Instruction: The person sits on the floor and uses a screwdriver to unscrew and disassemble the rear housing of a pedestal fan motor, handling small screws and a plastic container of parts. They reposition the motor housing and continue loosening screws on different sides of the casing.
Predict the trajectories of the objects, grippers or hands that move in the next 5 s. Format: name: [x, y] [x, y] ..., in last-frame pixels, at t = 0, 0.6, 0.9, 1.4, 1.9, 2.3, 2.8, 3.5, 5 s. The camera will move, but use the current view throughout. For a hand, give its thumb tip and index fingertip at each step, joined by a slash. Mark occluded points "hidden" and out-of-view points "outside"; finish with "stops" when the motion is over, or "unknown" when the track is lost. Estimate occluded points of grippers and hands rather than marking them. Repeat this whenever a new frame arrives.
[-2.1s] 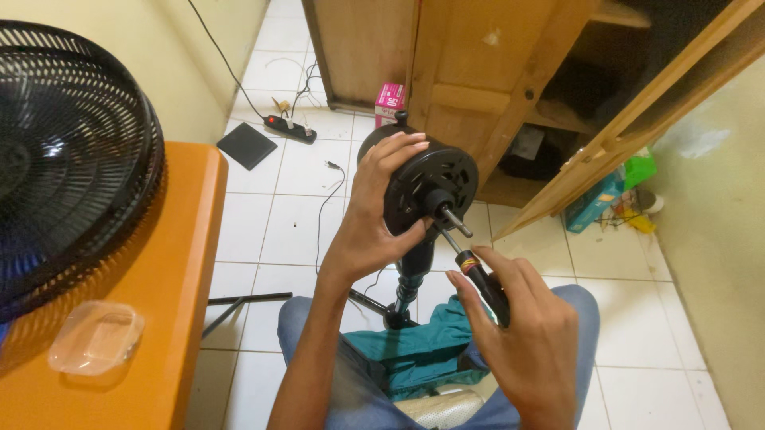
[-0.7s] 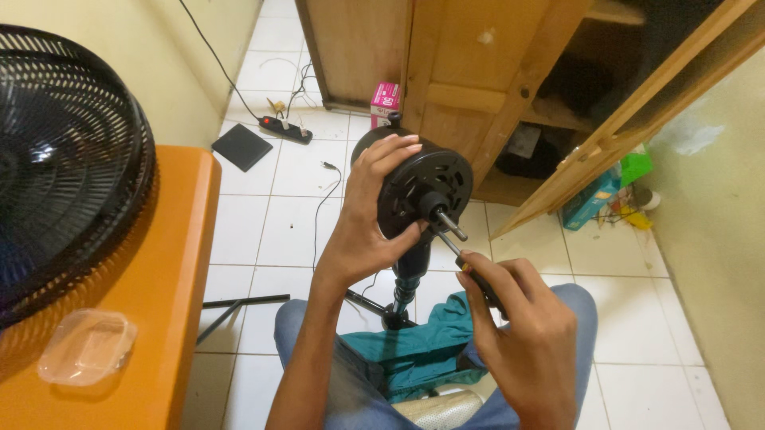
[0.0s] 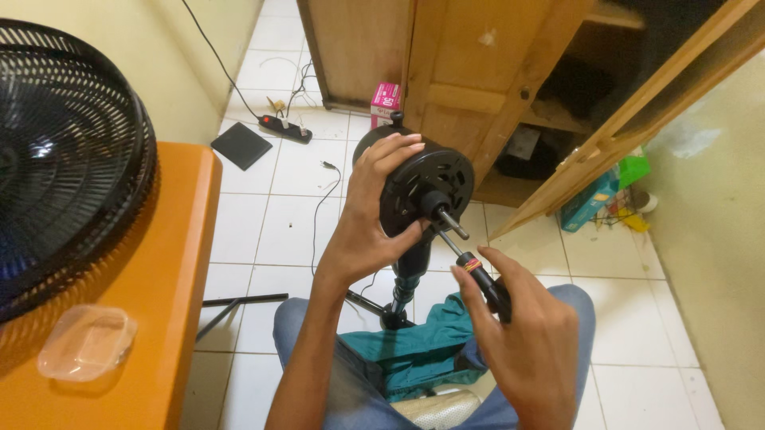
black-handled screwdriver: [475, 269] [475, 268] [471, 273] [472, 273] [475, 272] [476, 269] [485, 267] [455, 259] [460, 258]
right hand: [463, 274]/[483, 256] [464, 274]/[482, 256] [458, 282]/[474, 260] [461, 283]/[476, 257] [460, 281]/[478, 254] [465, 281]/[476, 255] [476, 277]/[490, 256] [442, 267]/[442, 259] [431, 236]/[447, 221]

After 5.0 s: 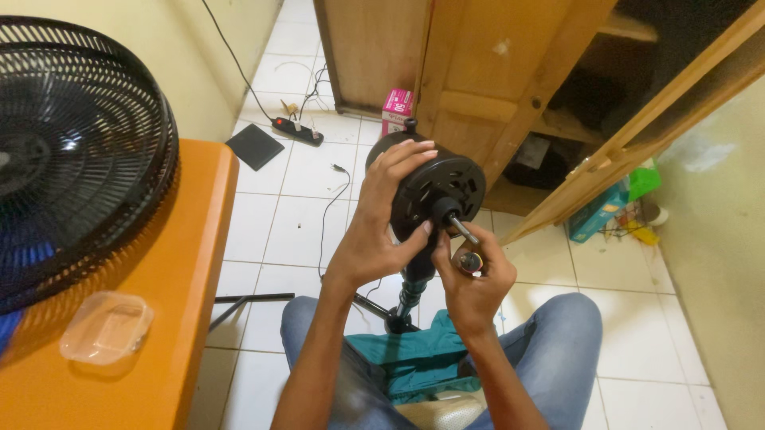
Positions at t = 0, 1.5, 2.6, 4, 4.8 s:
black-handled screwdriver: [469, 260] [437, 261] [306, 276] [222, 306] [307, 279]
small metal screw: hidden [385, 242] [221, 285] [142, 317] [135, 341]
left hand: [429, 225]/[432, 157] [388, 252]/[382, 196] [227, 291]/[222, 282] [133, 344]/[120, 341] [230, 294]/[214, 281]
right hand: [441, 238]/[456, 224] [399, 237]/[401, 228] [255, 271]/[260, 265] [183, 308]/[173, 297] [266, 270]/[258, 254]

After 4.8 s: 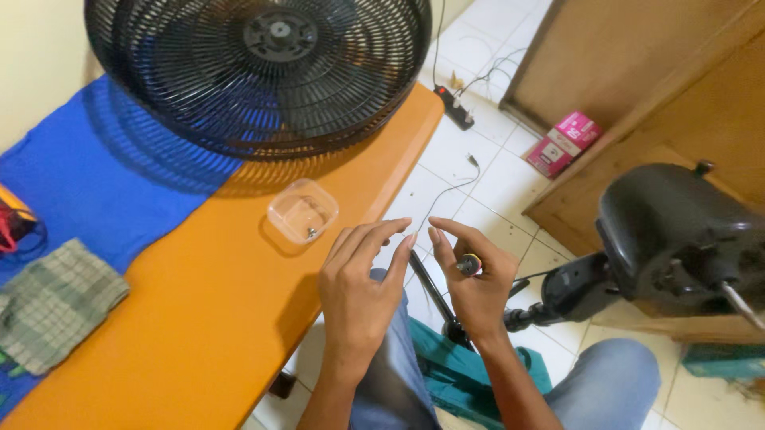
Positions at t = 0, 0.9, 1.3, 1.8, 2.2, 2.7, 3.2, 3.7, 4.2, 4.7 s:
black-handled screwdriver: [467, 264] [597, 326] [637, 337] [642, 340] [650, 345] [668, 345] [668, 341] [655, 324] [662, 301] [679, 338]
left hand: [409, 241]/[403, 223] [563, 265]/[568, 253] [612, 251]/[624, 242] [682, 213]/[723, 199] [664, 214]/[710, 204] [662, 214]/[706, 205] [659, 220]/[703, 210] stops
right hand: [433, 234]/[437, 217] [571, 278]/[582, 265] [610, 305]/[629, 290] [621, 349]/[651, 313] [627, 348]/[667, 327] [646, 343]/[687, 328] [648, 337]/[678, 326] [636, 328]/[665, 321] [647, 334]/[667, 307] [652, 331]/[690, 333]

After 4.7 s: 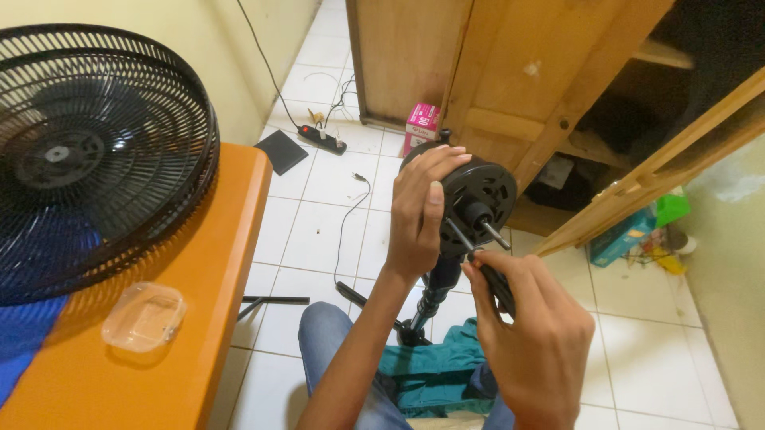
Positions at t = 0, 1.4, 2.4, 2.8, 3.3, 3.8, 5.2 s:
right hand: [467, 269]/[485, 258] [472, 267]/[493, 259] [471, 273]/[490, 262] [475, 268]/[495, 266] [481, 276]/[510, 260] [478, 287]/[494, 272] [469, 273]/[491, 256]

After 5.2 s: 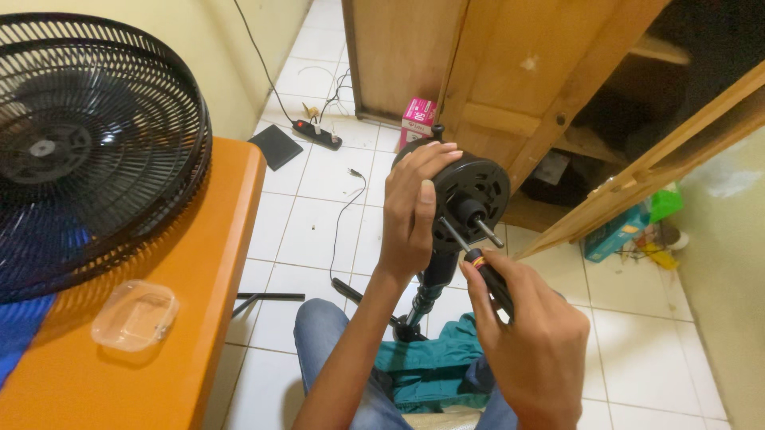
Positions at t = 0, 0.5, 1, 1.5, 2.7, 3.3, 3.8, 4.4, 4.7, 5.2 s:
black-handled screwdriver: [480, 264] [475, 266] [473, 264] [481, 264] [464, 252] [465, 256] [478, 266] stops
left hand: [423, 181]/[454, 156] [422, 182]/[453, 157] [421, 182]/[452, 156] [419, 182]/[451, 156] [422, 185]/[451, 159] [419, 184]/[450, 159] [420, 185]/[451, 158] [418, 184]/[450, 157] [420, 183]/[450, 158] [438, 187]/[449, 156]
right hand: [466, 270]/[488, 253] [466, 271]/[483, 252] [467, 272]/[479, 253] [463, 273]/[490, 250] [464, 271]/[475, 258] [469, 278]/[474, 262] [466, 273]/[485, 259] stops

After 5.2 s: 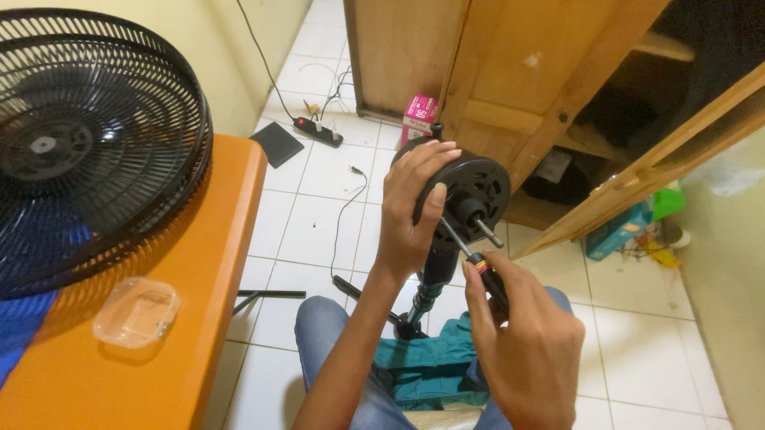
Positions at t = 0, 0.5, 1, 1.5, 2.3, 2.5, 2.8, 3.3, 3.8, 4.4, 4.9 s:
black-handled screwdriver: [480, 265] [478, 269] [477, 270] [471, 271] [480, 266] [474, 269] [479, 270] [479, 269] [491, 271] [484, 273] [460, 260]
left hand: [440, 186]/[452, 154] [442, 190]/[451, 156] [441, 188]/[450, 156] [440, 188]/[451, 155] [441, 188]/[450, 155] [440, 188]/[451, 156] [440, 189]/[449, 155] [443, 218]/[449, 158] [437, 229]/[448, 157] stops
right hand: [465, 275]/[488, 256] [457, 282]/[486, 258] [459, 280]/[487, 263] [467, 277]/[481, 260] [463, 277]/[486, 256] [469, 276]/[480, 258] [463, 280]/[484, 252] [477, 279]/[482, 254] [473, 278]/[496, 254] [457, 258]/[462, 248] [438, 244]/[446, 224]

